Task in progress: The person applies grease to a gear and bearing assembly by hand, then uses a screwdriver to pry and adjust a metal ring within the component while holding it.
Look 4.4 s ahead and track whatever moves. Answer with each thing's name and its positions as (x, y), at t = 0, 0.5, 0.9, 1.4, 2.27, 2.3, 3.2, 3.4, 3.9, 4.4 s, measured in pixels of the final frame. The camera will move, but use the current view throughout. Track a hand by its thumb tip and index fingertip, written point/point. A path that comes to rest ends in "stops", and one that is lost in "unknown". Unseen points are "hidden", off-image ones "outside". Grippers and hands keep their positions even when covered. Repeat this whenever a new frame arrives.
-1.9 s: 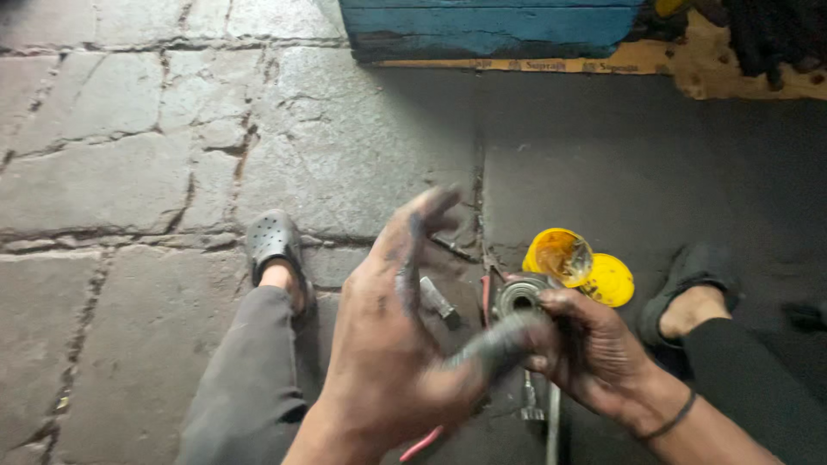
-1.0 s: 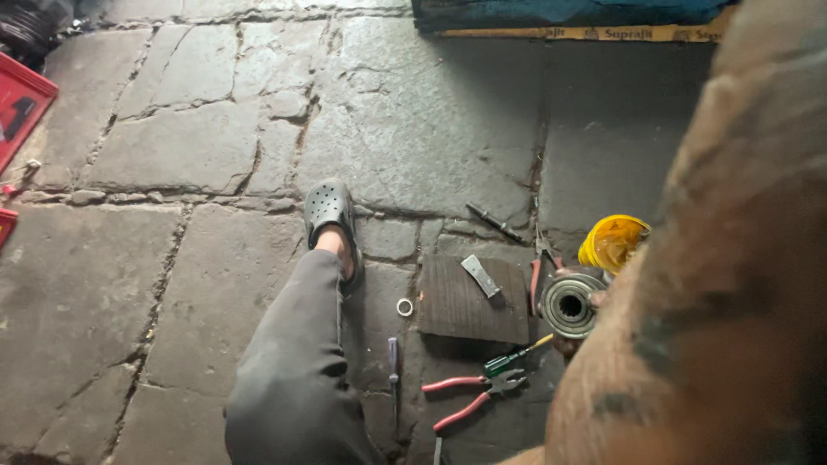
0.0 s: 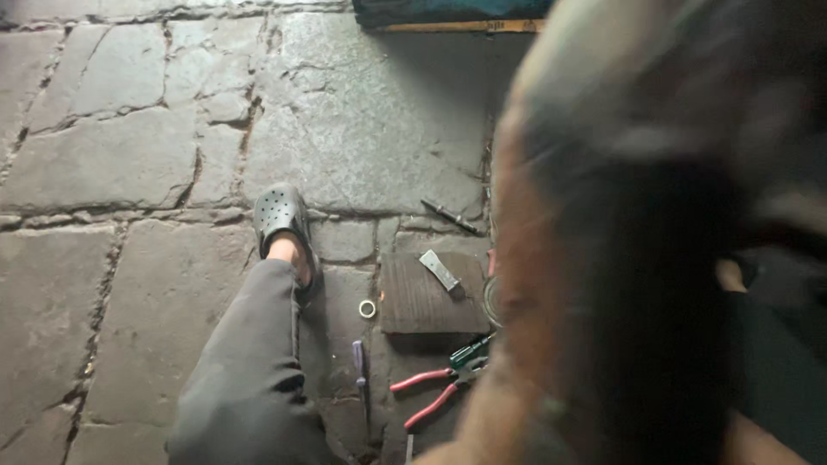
metal gear and bearing assembly: (492, 300) (541, 285) (503, 293) (509, 291) (505, 288) (505, 288) (515, 292) (516, 290) (499, 288) (494, 291)
left hand: (405, 75)/(375, 94) (509, 230)/(531, 281) (484, 241)/(499, 292) (482, 243)/(505, 286) (479, 236)/(510, 266) (479, 236)/(511, 265) (491, 236)/(511, 272) (488, 235)/(511, 268) (459, 230)/(519, 263) (457, 235)/(509, 302)
right hand: (528, 275)/(499, 283) (563, 285)/(537, 250) (509, 322)/(533, 270) (516, 320)/(529, 265) (527, 325)/(540, 269) (525, 326)/(540, 265) (531, 333)/(542, 273) (537, 320)/(542, 273) (523, 339)/(533, 277) (527, 356)/(534, 279)

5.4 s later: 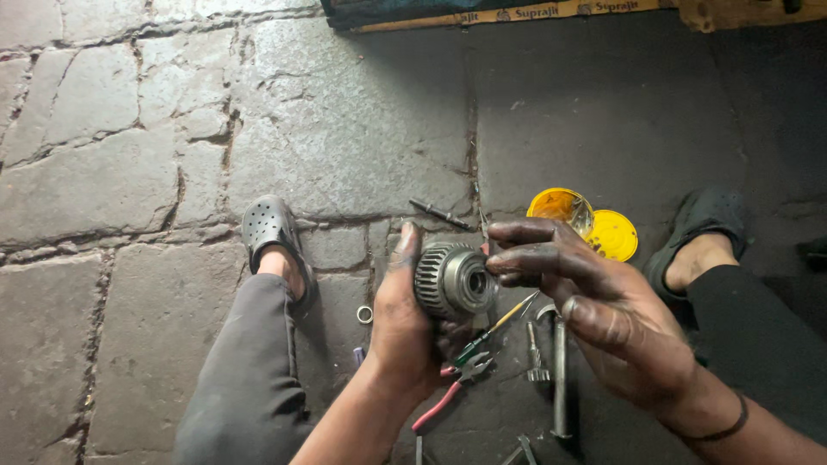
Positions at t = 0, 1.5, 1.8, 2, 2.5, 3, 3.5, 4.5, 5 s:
metal gear and bearing assembly: (454, 280) (434, 268) (427, 267) (422, 267) (418, 277) (412, 271) (408, 273) (430, 267) (444, 288)
left hand: (403, 228)/(468, 281) (381, 234)/(434, 274) (375, 232)/(433, 267) (371, 228)/(431, 269) (367, 239)/(426, 278) (363, 235)/(423, 274) (358, 237)/(421, 273) (382, 232)/(434, 264) (411, 234)/(453, 301)
right hand: (581, 301)/(499, 260) (545, 259)/(507, 260) (513, 283)/(503, 280) (501, 289)/(504, 291) (530, 255)/(537, 273) (563, 240)/(556, 252) (563, 264)/(574, 239) (531, 232)/(542, 200) (539, 304)/(546, 243)

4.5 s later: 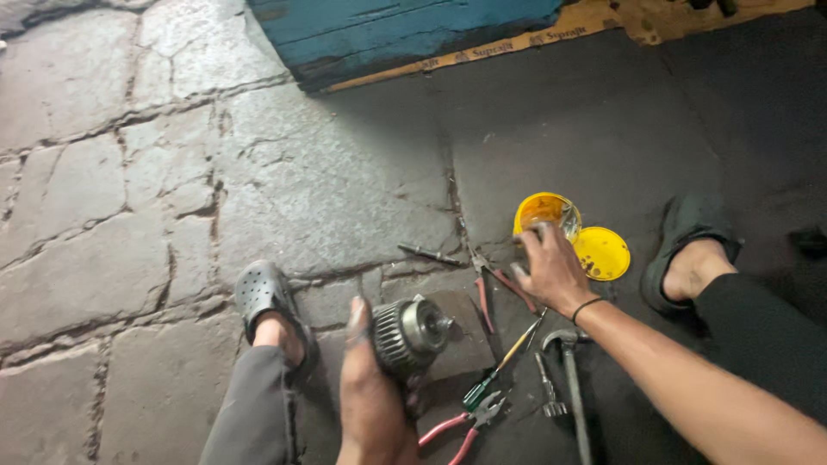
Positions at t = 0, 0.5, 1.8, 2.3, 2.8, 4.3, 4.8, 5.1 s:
metal gear and bearing assembly: (410, 333) (423, 361) (315, 429) (322, 398) (284, 398) (303, 406) stops
left hand: (356, 304)/(413, 330) (383, 306)/(432, 375) (262, 395)/(316, 387) (309, 367)/(326, 361) (228, 373)/(280, 373) (252, 383)/(308, 386) (256, 380)/(316, 378) (256, 378)/(319, 366)
right hand: (514, 267)/(520, 234) (522, 363)/(518, 302) (464, 404)/(442, 375) (481, 365)/(456, 336) (401, 377)/(392, 364) (387, 355)/(389, 349) (386, 364)/(390, 353) (386, 363)/(389, 351)

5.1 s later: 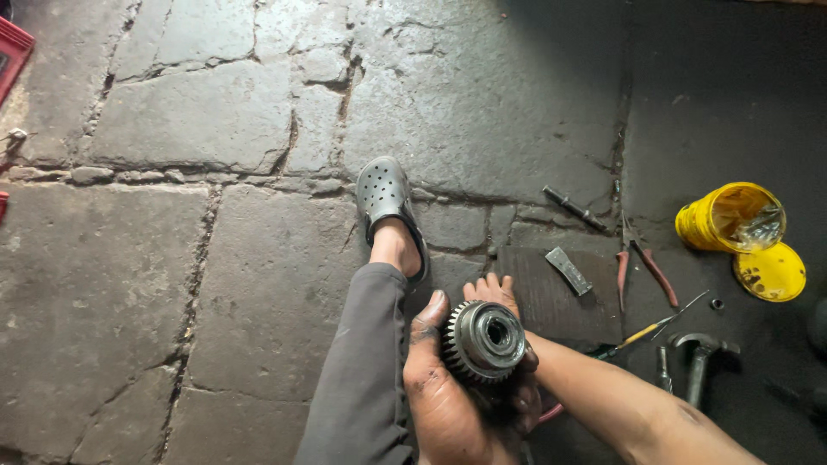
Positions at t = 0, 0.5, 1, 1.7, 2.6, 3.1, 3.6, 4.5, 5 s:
metal gear and bearing assembly: (485, 341) (481, 333) (606, 358) (751, 391) (727, 408) outside (717, 440) (720, 444) outside
thin metal ring: hidden hidden (729, 342) outside (808, 369) (811, 423) (762, 368) (757, 365) (803, 449)
left hand: (429, 297)/(510, 308) (431, 290)/(481, 297) (573, 293)/(628, 319) (730, 318)/(739, 336) (725, 322)/(726, 339) outside/(817, 432) (751, 362)/(753, 365) (757, 356)/(762, 367) (806, 411)/(797, 441)
right hand: (470, 307)/(475, 296) (486, 306)/(483, 291) (786, 335)/(763, 334) outside outside outside/(819, 372) (807, 365)/(818, 340) (800, 359)/(811, 335) outside/(811, 371)

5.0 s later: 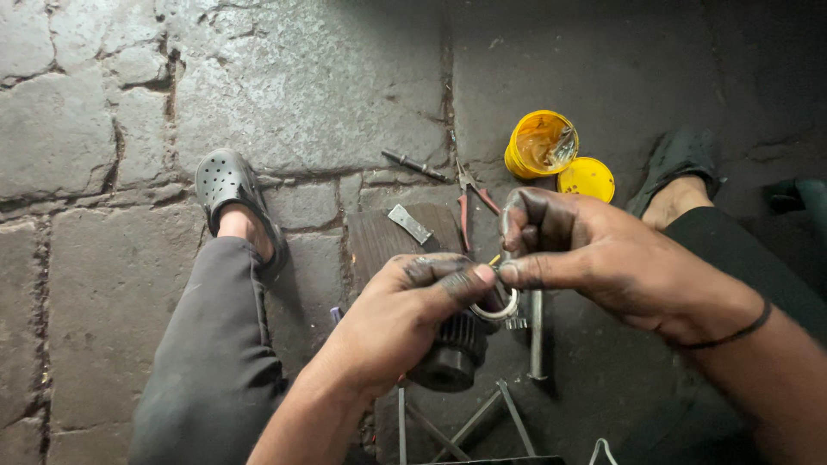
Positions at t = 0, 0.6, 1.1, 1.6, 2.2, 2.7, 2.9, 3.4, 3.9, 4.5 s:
metal gear and bearing assembly: (450, 354) (407, 284) (424, 284) (445, 282) (442, 266) (445, 256) (446, 257) (449, 251) (445, 251) (443, 257)
thin metal ring: (494, 300) (407, 221) (423, 226) (469, 203) (450, 258) (456, 256) (458, 256) (454, 247) (455, 249) (454, 256)
left hand: (486, 269)/(497, 296) (383, 214)/(415, 220) (400, 220)/(427, 230) (423, 217)/(449, 244) (422, 223)/(442, 225) (444, 249)/(452, 219) (444, 252)/(455, 219) (437, 243)/(454, 211) (435, 265)/(451, 209) (439, 264)/(451, 215)
right hand: (514, 269)/(512, 243) (516, 227)/(502, 216) (495, 251)/(490, 212) (493, 204)/(492, 204) (470, 245)/(466, 235) (473, 236)/(478, 234) (474, 233)/(479, 230) (488, 223)/(479, 220) (490, 235)/(466, 220) (482, 246)/(476, 226)

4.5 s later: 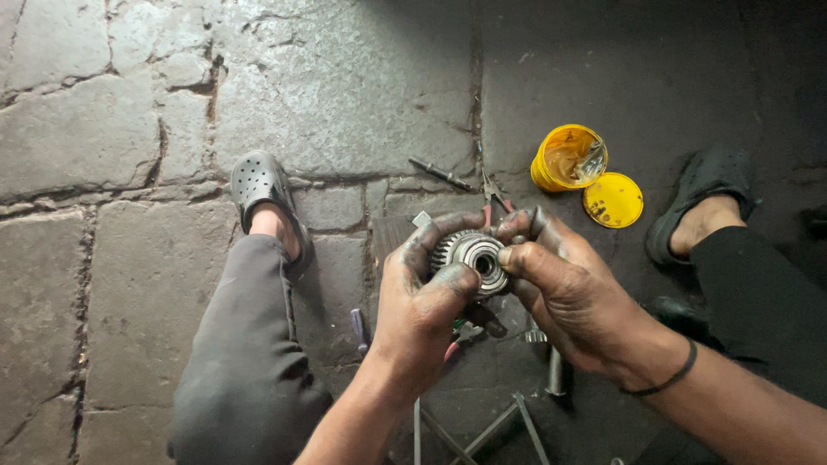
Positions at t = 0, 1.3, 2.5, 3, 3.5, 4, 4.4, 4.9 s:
metal gear and bearing assembly: (472, 264) (468, 253) (465, 247) (466, 252) (475, 258) (482, 263) stops
thin metal ring: (482, 264) (475, 253) (472, 247) (471, 252) (488, 261) (495, 267) stops
left hand: (468, 270)/(480, 223) (477, 273)/(473, 214) (470, 267)/(465, 211) (447, 265)/(469, 209) (472, 263)/(481, 212) (490, 301)/(497, 216) (504, 307)/(495, 224) (503, 304)/(487, 227)
right hand: (510, 255)/(504, 235) (506, 265)/(477, 228) (491, 261)/(461, 223) (517, 247)/(469, 224) (517, 248)/(475, 223) (505, 245)/(469, 227) (494, 279)/(464, 229) (496, 267)/(467, 237)

